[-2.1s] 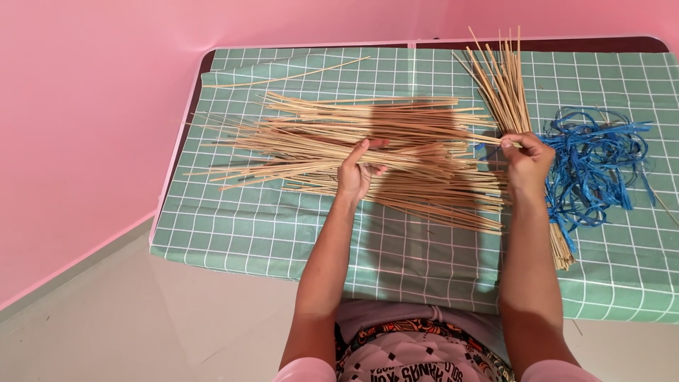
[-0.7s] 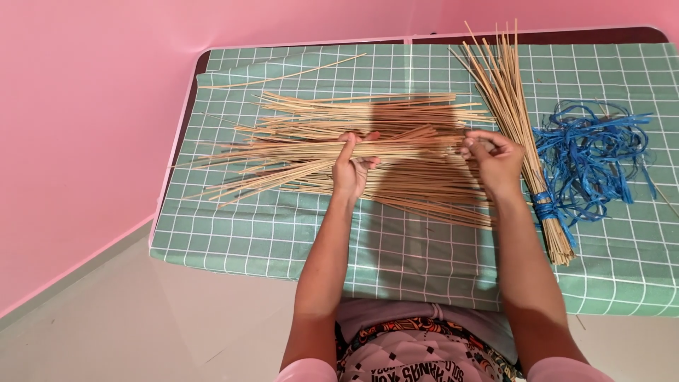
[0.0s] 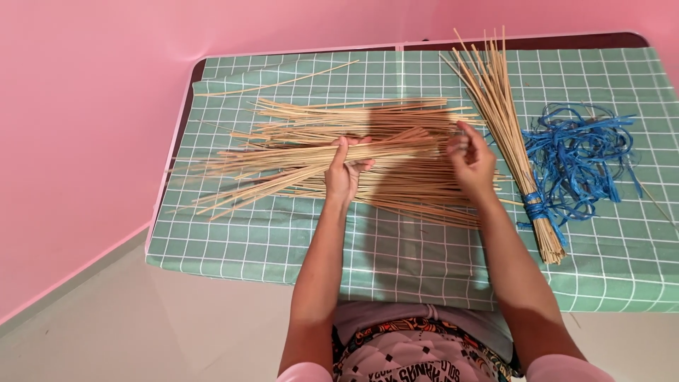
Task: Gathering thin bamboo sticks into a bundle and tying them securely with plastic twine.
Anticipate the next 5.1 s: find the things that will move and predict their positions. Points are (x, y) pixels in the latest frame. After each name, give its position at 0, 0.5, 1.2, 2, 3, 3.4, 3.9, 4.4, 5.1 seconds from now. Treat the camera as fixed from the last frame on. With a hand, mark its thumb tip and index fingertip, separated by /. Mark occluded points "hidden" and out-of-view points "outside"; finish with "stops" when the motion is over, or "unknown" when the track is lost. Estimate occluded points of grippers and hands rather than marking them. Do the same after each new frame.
untied bundle of thin bamboo sticks: (321, 158) (298, 166) (332, 162) (351, 170) (353, 164) (349, 167) stops
left hand: (340, 139)/(351, 143) (319, 143)/(326, 143) (359, 141)/(366, 140) (365, 142)/(369, 173) (397, 152)/(409, 140) (386, 155)/(392, 145) (378, 151)/(382, 141) (380, 152)/(380, 140) (382, 152)/(391, 142)
right hand: (451, 149)/(460, 122) (444, 150)/(444, 132) (423, 147)/(431, 115) (522, 160)/(459, 152) (500, 152)/(469, 153) (489, 149)/(458, 153) (477, 148)/(447, 151) (477, 151)/(448, 152) (481, 143)/(449, 143)

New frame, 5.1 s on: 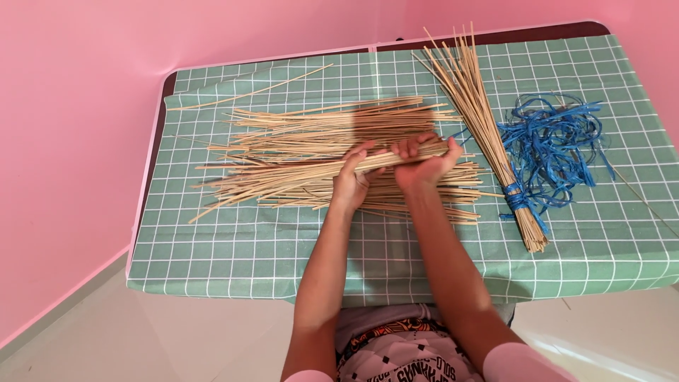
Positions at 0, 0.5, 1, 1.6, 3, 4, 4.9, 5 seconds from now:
left hand: (363, 151)/(371, 141) (350, 148)/(358, 136) (356, 154)/(363, 138) (362, 152)/(365, 131) (352, 147)/(365, 152) (341, 143)/(368, 138) (340, 140)/(359, 143) (339, 141)/(356, 149)
right hand: (457, 136)/(427, 139) (443, 114)/(432, 115) (431, 135)/(426, 132) (438, 144)/(437, 139) (453, 144)/(449, 139) (429, 136)/(429, 132) (432, 151)/(432, 142) (438, 147)/(436, 139)

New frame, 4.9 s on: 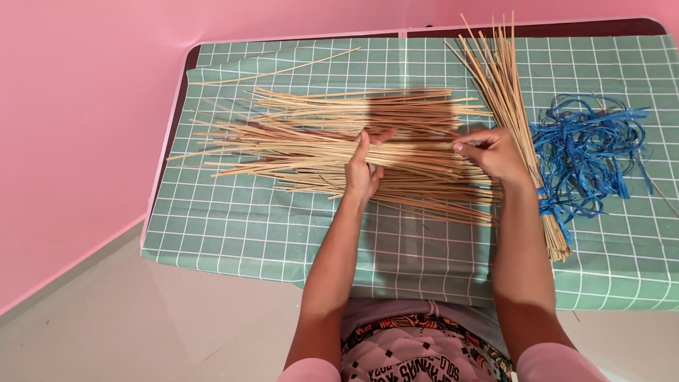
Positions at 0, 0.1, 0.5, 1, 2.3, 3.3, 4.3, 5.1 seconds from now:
left hand: (360, 131)/(378, 135) (359, 132)/(375, 141) (352, 132)/(367, 137) (353, 132)/(369, 139) (359, 133)/(376, 132) (363, 128)/(377, 129) (350, 131)/(365, 144) (355, 129)/(371, 126)
right hand: (455, 148)/(455, 139) (461, 145)/(459, 137) (483, 143)/(475, 133) (469, 134)/(470, 130) (494, 116)/(496, 114) (458, 142)/(461, 136) (478, 143)/(473, 128) (451, 137)/(451, 136)

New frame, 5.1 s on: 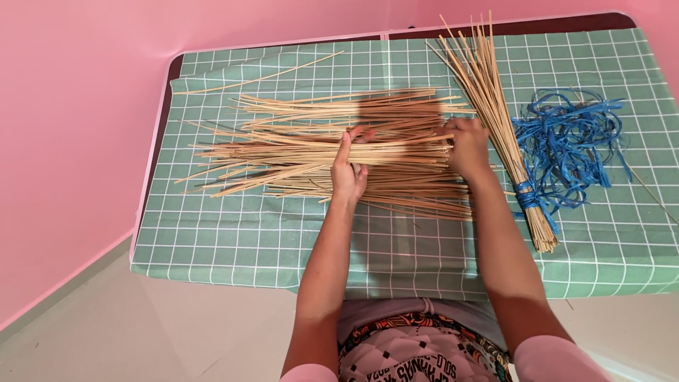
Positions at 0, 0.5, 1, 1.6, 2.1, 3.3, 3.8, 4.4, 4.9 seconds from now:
few thin bamboo sticks: hidden hidden hidden hidden hidden hidden (367, 81) (330, 139) hidden
left hand: (342, 134)/(358, 130) (342, 135)/(357, 129) (345, 134)/(355, 123) (344, 136)/(359, 135) (329, 136)/(350, 150) (355, 138)/(372, 139) (346, 136)/(362, 128) (360, 138)/(362, 128) (340, 131)/(352, 145)
right hand: (438, 138)/(438, 137) (457, 124)/(453, 125) (461, 126)/(460, 124) (449, 137)/(451, 130) (477, 112)/(471, 108) (447, 133)/(444, 131) (480, 120)/(480, 111) (458, 142)/(443, 136) (469, 123)/(463, 111)

